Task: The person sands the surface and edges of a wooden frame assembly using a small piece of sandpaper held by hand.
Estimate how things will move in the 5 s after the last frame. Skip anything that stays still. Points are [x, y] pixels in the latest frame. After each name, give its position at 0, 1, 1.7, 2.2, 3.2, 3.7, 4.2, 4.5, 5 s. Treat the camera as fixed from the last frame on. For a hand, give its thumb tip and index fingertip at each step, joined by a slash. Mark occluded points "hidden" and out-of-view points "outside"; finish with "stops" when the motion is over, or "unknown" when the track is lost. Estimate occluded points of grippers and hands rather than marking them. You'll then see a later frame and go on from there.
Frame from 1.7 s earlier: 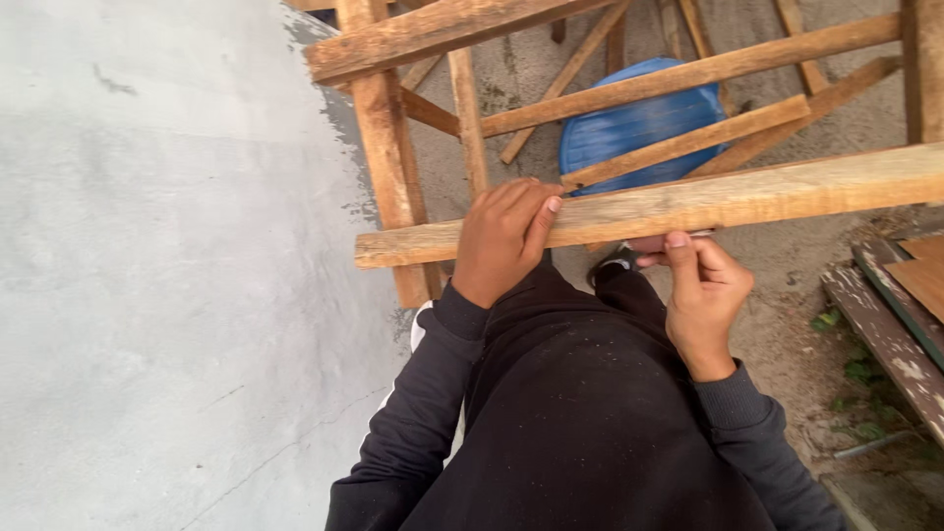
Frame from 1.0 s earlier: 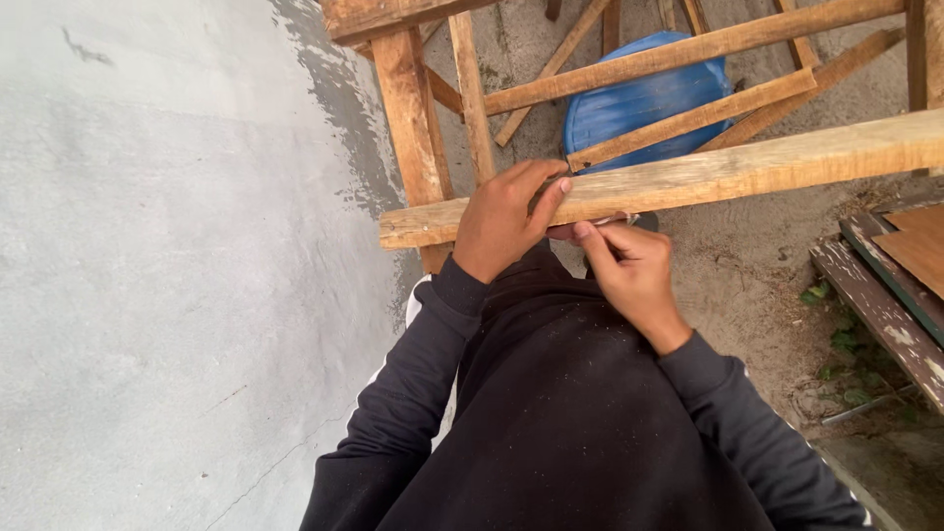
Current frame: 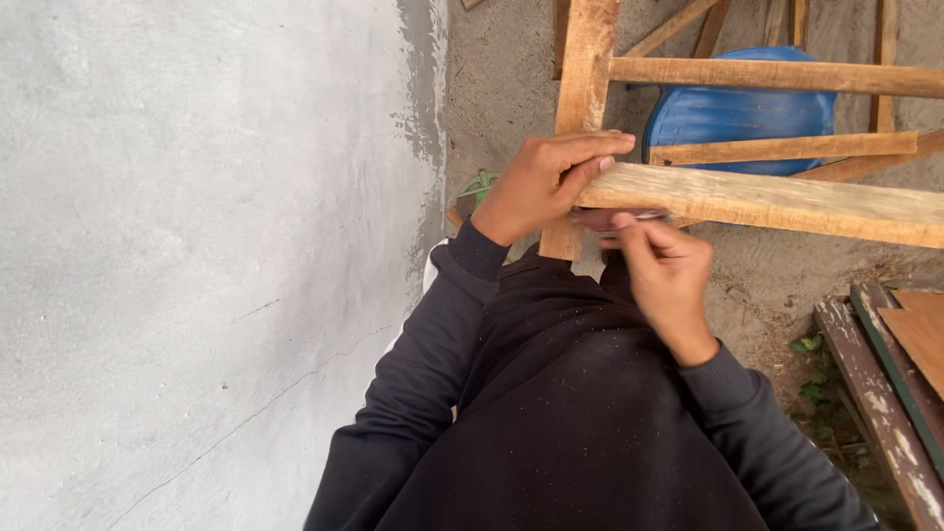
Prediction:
small reddish-brown sandpaper piece: [608, 218] [632, 220] [892, 251] outside outside outside outside outside outside
left hand: [608, 167]/[630, 146] [618, 189]/[639, 157] [843, 236]/[870, 195] [902, 227]/[905, 199] outside outside outside outside outside
right hand: [616, 218]/[601, 217] [651, 218]/[630, 218] [917, 248]/[889, 247] outside outside outside outside outside outside

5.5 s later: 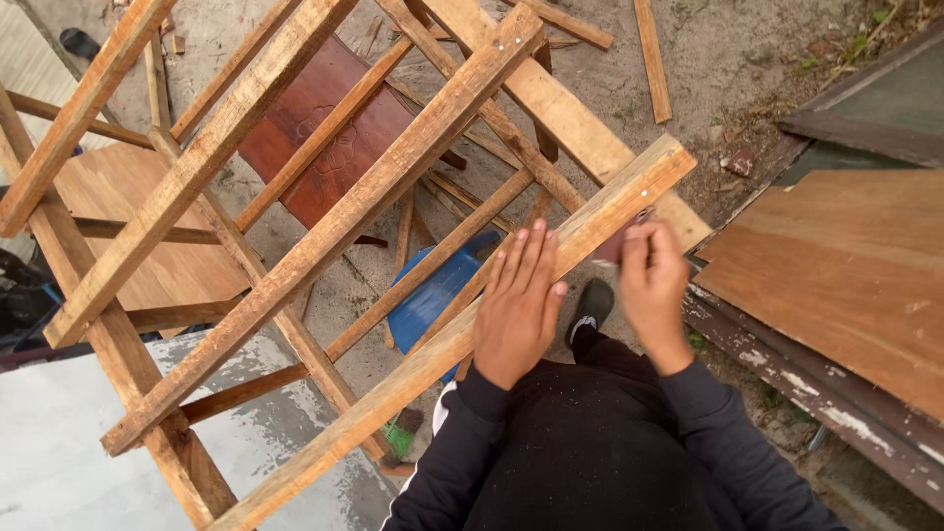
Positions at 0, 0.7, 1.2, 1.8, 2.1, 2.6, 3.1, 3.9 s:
small reddish-brown sandpaper piece: [619, 240] [651, 175] [605, 175] [574, 183] [618, 150] [636, 133] [639, 134] [548, 101]
left hand: [563, 278]/[551, 228] [555, 287]/[536, 237] [547, 290]/[530, 240] [570, 245]/[548, 206] [597, 207]/[571, 175] [595, 205]/[573, 186] [587, 202]/[565, 185] [604, 161]/[577, 163]
right hand: [629, 229]/[624, 246] [667, 153]/[676, 171] [600, 188]/[615, 197] [581, 205]/[592, 204] [636, 166]/[643, 155] [630, 159]/[650, 160] [634, 157]/[643, 152] [557, 122]/[557, 122]

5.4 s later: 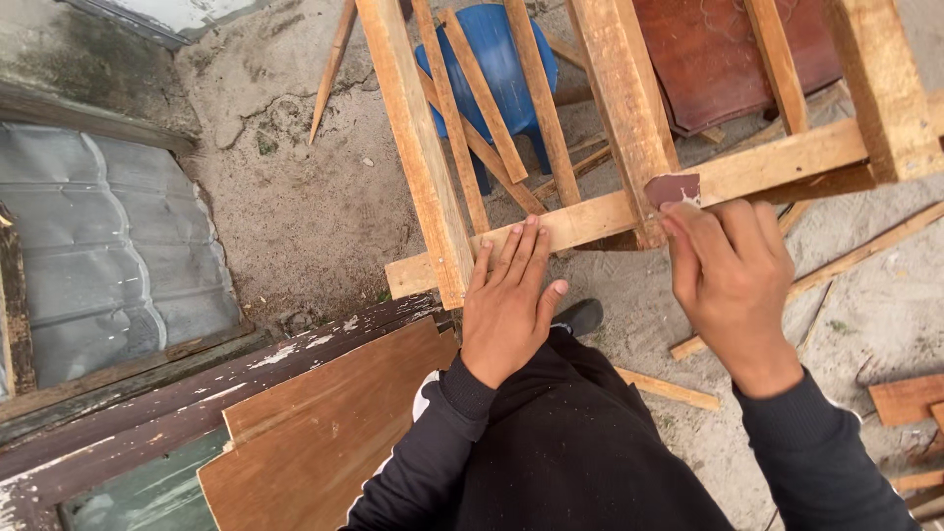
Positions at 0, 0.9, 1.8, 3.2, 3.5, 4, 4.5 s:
small reddish-brown sandpaper piece: [673, 192] [610, 137] hidden [579, 98] [589, 103] outside [643, 33]
left hand: [563, 282]/[543, 229] [592, 240]/[576, 189] [572, 198]/[553, 176] [595, 161]/[588, 146] [625, 149]/[607, 128] [629, 136]/[607, 129] [633, 126]/[616, 108]
right hand: [673, 219]/[675, 214] [631, 164]/[609, 152] [638, 167]/[623, 171] [591, 94]/[592, 102] [604, 76]/[601, 92] outside [642, 52]/[648, 49]

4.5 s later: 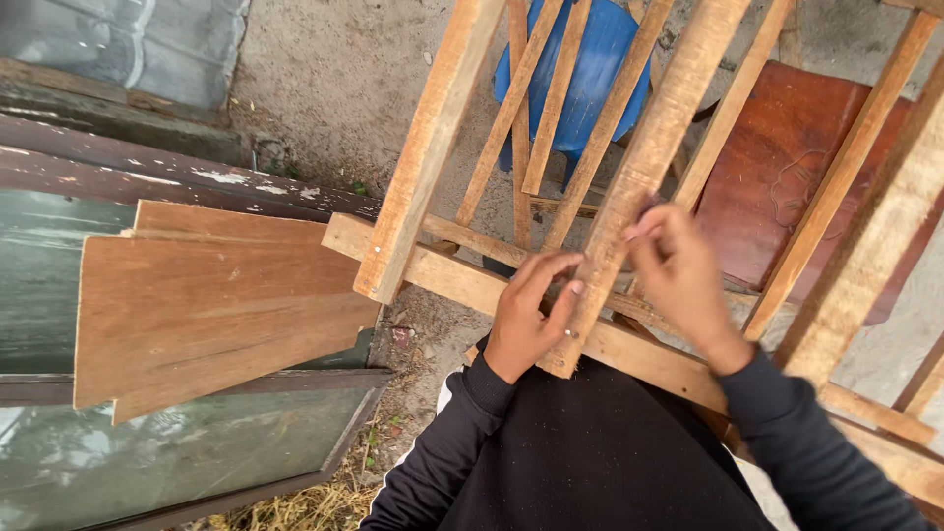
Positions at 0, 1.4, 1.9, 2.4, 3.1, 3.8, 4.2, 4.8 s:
small reddish-brown sandpaper piece: [647, 215] [606, 317] [668, 337] [618, 342] [598, 314] [614, 290] [621, 265] [653, 175]
left hand: [576, 284]/[577, 258] [566, 312]/[574, 276] [566, 314]/[577, 277] [567, 313]/[575, 278] [588, 295]/[577, 237] [632, 229]/[638, 179] [634, 225]/[613, 168] [621, 230]/[606, 177]
right hand: [635, 229]/[641, 230] [618, 298]/[609, 304] [674, 344]/[680, 339] [607, 366]/[615, 340] [613, 297]/[599, 277] [624, 267]/[627, 267] [636, 234]/[615, 257] [681, 145]/[649, 183]

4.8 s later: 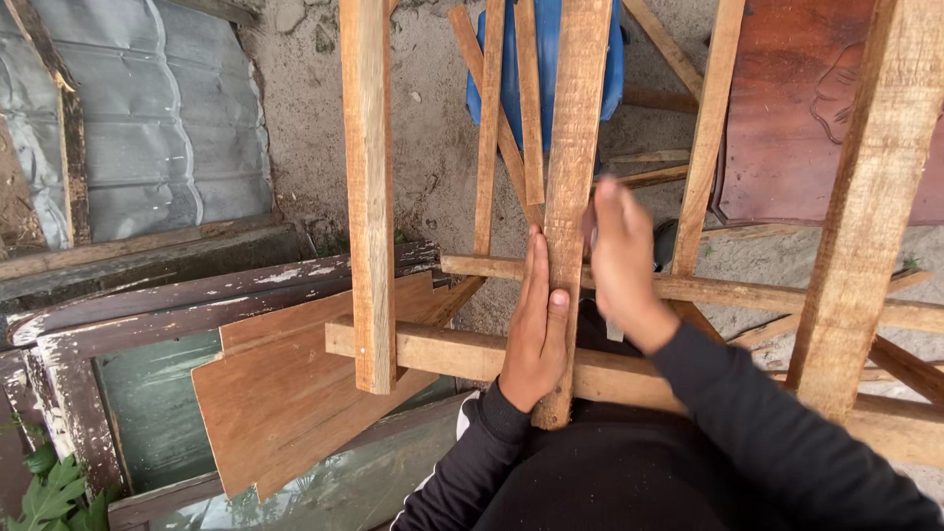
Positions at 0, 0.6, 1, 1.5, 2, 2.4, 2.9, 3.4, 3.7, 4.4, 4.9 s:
small reddish-brown sandpaper piece: [593, 214] [606, 266] [593, 169] [601, 150] [585, 270] [592, 218] [608, 50] [587, 283] [581, 227] [570, 318] [560, 333]
left hand: [558, 296]/[535, 241] [556, 292]/[538, 238] [555, 291]/[538, 239] [555, 290]/[538, 237] [549, 296]/[536, 242] [576, 317]/[550, 246] [593, 255]/[571, 193] [547, 292]/[530, 232] [522, 342]/[529, 308] [508, 329]/[510, 311] [514, 337]/[516, 323]
right hand: [609, 178]/[594, 220] [616, 257]/[611, 286] [606, 135]/[590, 172] [614, 107]/[595, 121] [592, 236]/[574, 268] [607, 175]/[577, 205] outside/[607, 47] [579, 280]/[579, 304] [553, 248]/[566, 245] [539, 339]/[571, 330] [532, 351]/[562, 349]

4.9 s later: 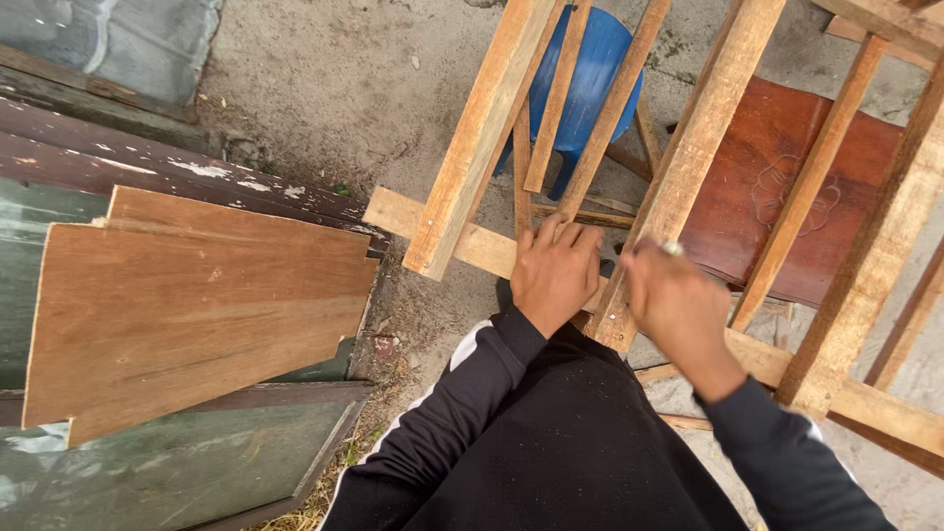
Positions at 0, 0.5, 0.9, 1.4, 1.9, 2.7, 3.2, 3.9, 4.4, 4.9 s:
small reddish-brown sandpaper piece: [658, 248] [648, 270] [664, 244] [673, 225] [685, 218] [665, 243] [643, 283] [723, 323] [682, 284] hidden
left hand: [592, 252]/[597, 239] [588, 251]/[595, 233] [589, 249]/[598, 234] [589, 252]/[603, 237] [591, 251]/[604, 235] [590, 247]/[592, 238] [570, 308]/[601, 261] [588, 303]/[606, 237] [698, 311]/[705, 253] [685, 290]/[703, 249]
right hand: [628, 258]/[640, 270] [616, 270]/[627, 279] [625, 249]/[641, 256] [642, 229]/[651, 250] [643, 219]/[652, 238] [626, 247]/[644, 256] [611, 279]/[624, 286] [686, 317]/[696, 336] [655, 330]/[679, 284] [706, 332]/[703, 299]

